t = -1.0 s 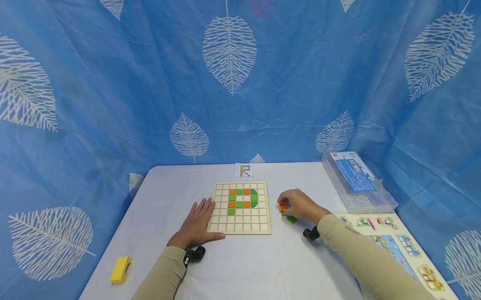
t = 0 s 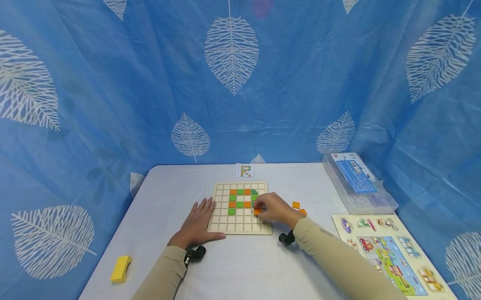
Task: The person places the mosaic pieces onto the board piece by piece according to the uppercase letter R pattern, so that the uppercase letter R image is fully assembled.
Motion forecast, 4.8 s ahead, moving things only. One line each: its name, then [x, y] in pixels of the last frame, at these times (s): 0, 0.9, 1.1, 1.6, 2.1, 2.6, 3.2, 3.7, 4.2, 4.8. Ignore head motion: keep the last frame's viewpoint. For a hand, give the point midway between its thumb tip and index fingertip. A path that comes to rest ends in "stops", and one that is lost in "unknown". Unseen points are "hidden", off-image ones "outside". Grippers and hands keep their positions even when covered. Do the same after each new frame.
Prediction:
orange square tile: [258, 212] [237, 218] [234, 217] stops
right hand: [257, 214] [237, 219] [234, 219] [230, 220] [231, 221] [235, 219] [246, 213] [263, 208] [280, 207] [284, 211]

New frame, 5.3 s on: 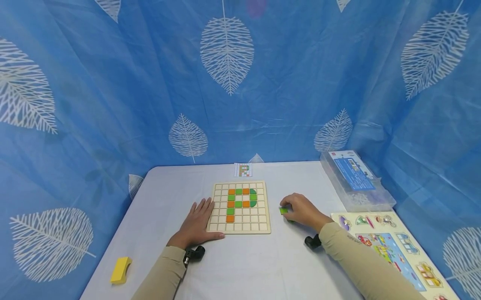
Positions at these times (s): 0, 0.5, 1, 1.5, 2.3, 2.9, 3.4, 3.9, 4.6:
green square tile: [283, 211] [279, 210] [267, 211] [251, 214] [233, 224] [231, 226] stops
right hand: [284, 212] [280, 212] [267, 212] [250, 216] [232, 226] [230, 226] [230, 226] [231, 226] [238, 222]

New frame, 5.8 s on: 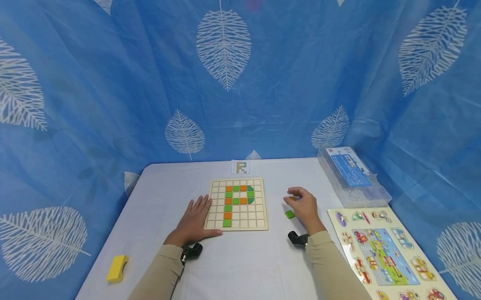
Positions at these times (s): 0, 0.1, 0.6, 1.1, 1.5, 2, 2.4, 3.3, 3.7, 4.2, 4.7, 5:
orange square tile: [292, 199] [292, 199] [292, 199] [292, 199] [292, 200] [292, 200] [291, 200] [288, 200] [272, 204] [258, 206] [245, 208] [239, 209]
right hand: [288, 195] [290, 195] [293, 195] [294, 197] [293, 199] [293, 199] [293, 199] [288, 199] [272, 204] [257, 207] [244, 208] [238, 210]

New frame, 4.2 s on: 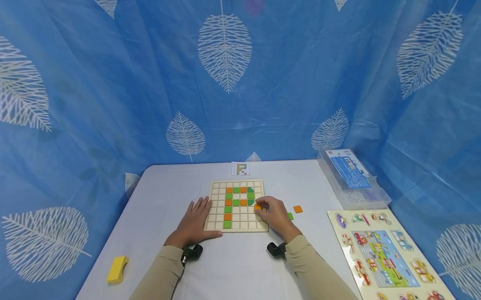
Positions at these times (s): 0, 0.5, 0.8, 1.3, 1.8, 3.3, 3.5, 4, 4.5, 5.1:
orange square tile: [258, 208] [245, 210] [239, 211] stops
right hand: [257, 208] [244, 210] [238, 211] [235, 211] [237, 212] [293, 193] [296, 195] [294, 203] [287, 213] [289, 216]

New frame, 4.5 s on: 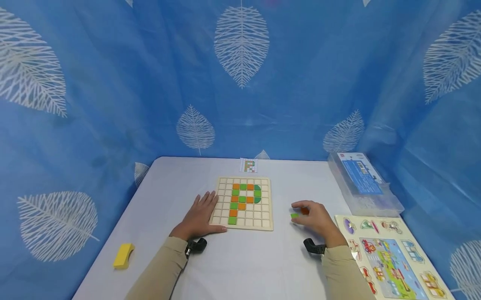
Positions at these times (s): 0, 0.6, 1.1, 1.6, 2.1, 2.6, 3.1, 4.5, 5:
green square tile: [295, 216] [294, 217] [281, 212] [265, 212] [253, 214] stops
right hand: [294, 214] [296, 217] [283, 212] [265, 213] [253, 214] [249, 214] [249, 215] [266, 206] [287, 200]

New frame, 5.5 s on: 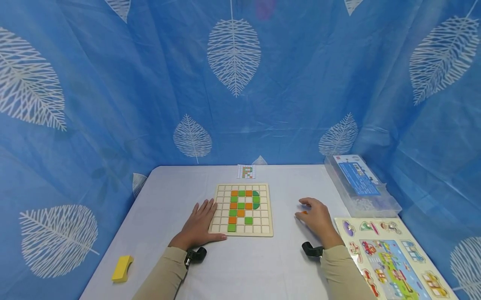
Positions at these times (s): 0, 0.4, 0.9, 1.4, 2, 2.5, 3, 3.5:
orange square tile: [304, 215] [304, 215] [304, 214] [297, 214] [276, 216] [260, 226] [258, 228] hidden
right hand: [301, 209] [304, 213] [305, 214] [299, 213] [277, 216] [262, 225] [258, 229] unknown

